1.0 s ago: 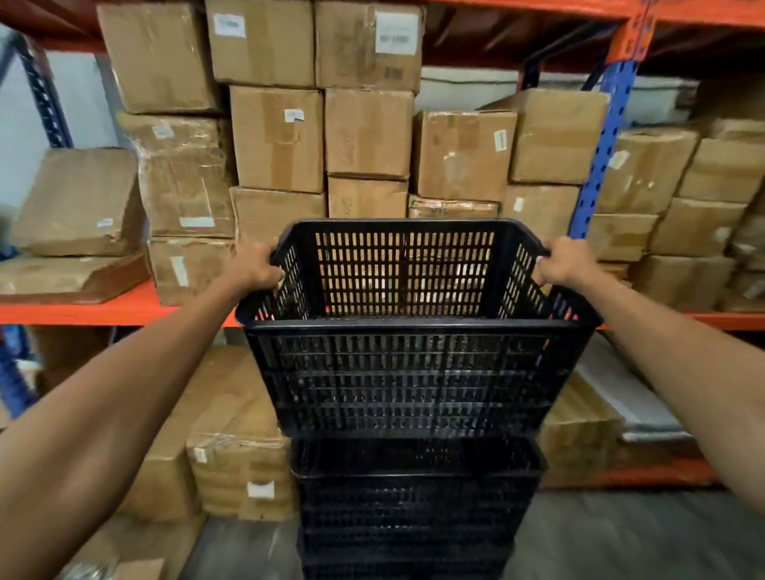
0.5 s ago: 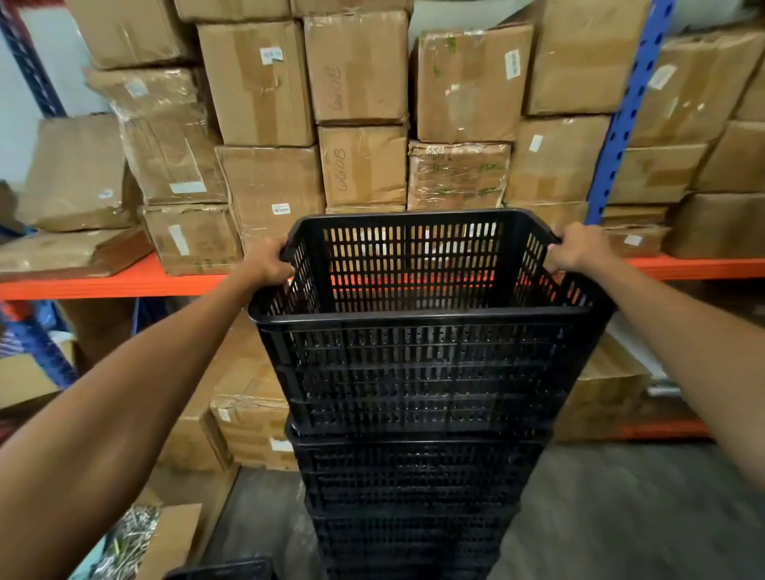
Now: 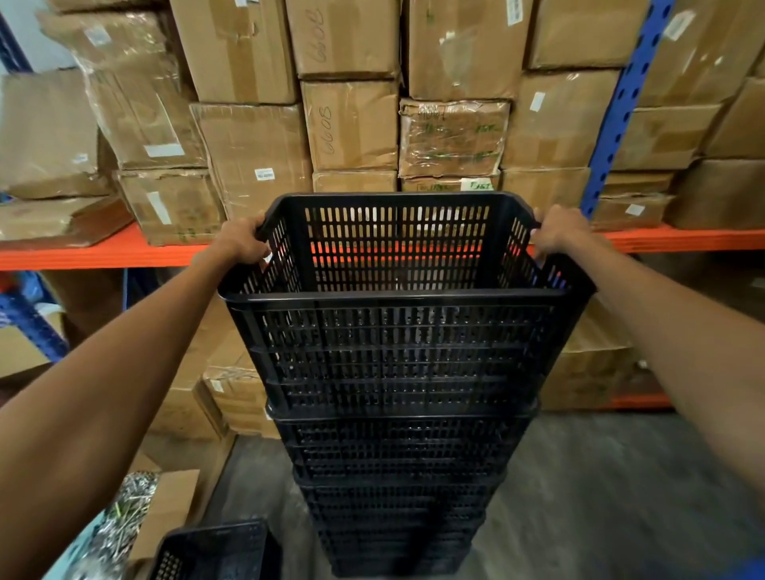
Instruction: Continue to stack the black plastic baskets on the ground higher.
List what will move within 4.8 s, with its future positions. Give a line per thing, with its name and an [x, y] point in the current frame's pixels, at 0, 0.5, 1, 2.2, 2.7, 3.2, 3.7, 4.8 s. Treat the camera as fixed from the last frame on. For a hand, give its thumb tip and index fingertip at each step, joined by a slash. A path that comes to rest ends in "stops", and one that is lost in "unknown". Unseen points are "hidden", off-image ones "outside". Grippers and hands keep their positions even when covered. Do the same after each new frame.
black plastic basket: [404, 305] [404, 309] [398, 308] [408, 305] [403, 344] stops
black plastic basket: [218, 554] [218, 554] [218, 554] [218, 554] [218, 554] [218, 554] [218, 554] outside
left hand: [266, 248]/[270, 231] [266, 250]/[267, 229] [267, 253]/[269, 227] [280, 256]/[269, 211] [63, 258]/[65, 251] outside outside outside
right hand: [533, 246]/[539, 238] [536, 251]/[540, 220] [539, 250]/[535, 218] [521, 244]/[529, 212] [183, 202]/[199, 176] [88, 455]/[110, 436] [196, 536]/[201, 510] [91, 426]/[85, 403]

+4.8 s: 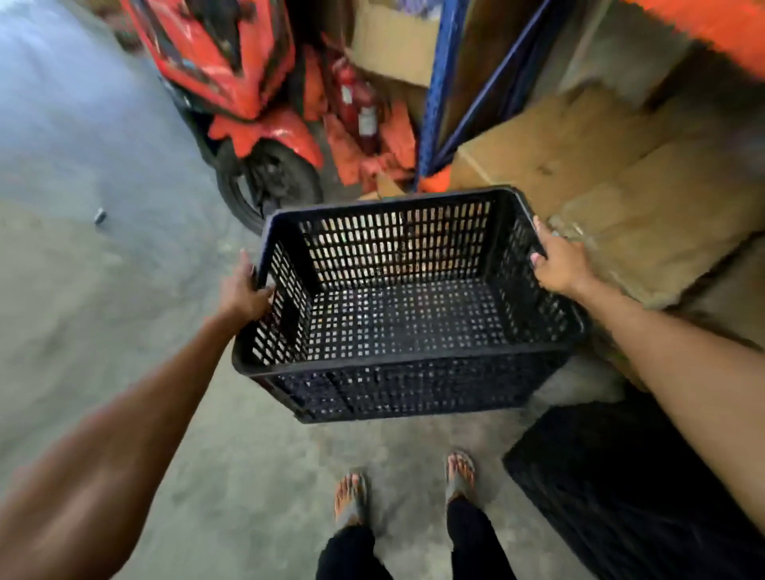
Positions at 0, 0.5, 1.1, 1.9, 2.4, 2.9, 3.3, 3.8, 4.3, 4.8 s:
black plastic basket: [406, 305] outside hidden hidden hidden hidden hidden hidden hidden hidden

